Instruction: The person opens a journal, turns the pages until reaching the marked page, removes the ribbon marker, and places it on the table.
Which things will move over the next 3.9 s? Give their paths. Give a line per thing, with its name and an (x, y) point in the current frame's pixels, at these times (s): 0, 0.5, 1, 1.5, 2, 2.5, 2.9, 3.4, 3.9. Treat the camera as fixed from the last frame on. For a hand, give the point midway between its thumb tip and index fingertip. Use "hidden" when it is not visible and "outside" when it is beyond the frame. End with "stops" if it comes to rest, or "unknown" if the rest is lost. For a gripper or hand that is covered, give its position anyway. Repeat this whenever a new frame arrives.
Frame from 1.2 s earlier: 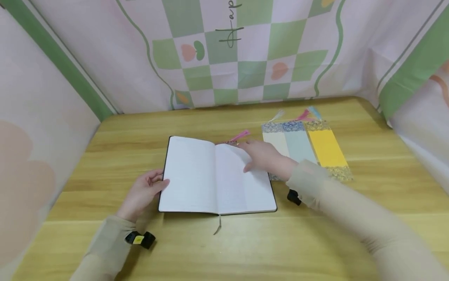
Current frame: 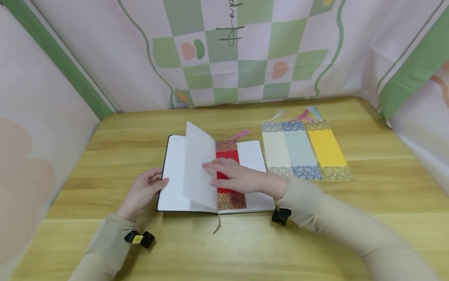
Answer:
red bookmark with pink tassel: (229, 175) (229, 175) (229, 175) (232, 173) (232, 173) (225, 176) (226, 176) (220, 176) (215, 176)
right hand: (216, 174) (204, 188) (201, 191) (233, 146) (254, 146) (247, 152) (244, 153) (243, 154) (239, 157)

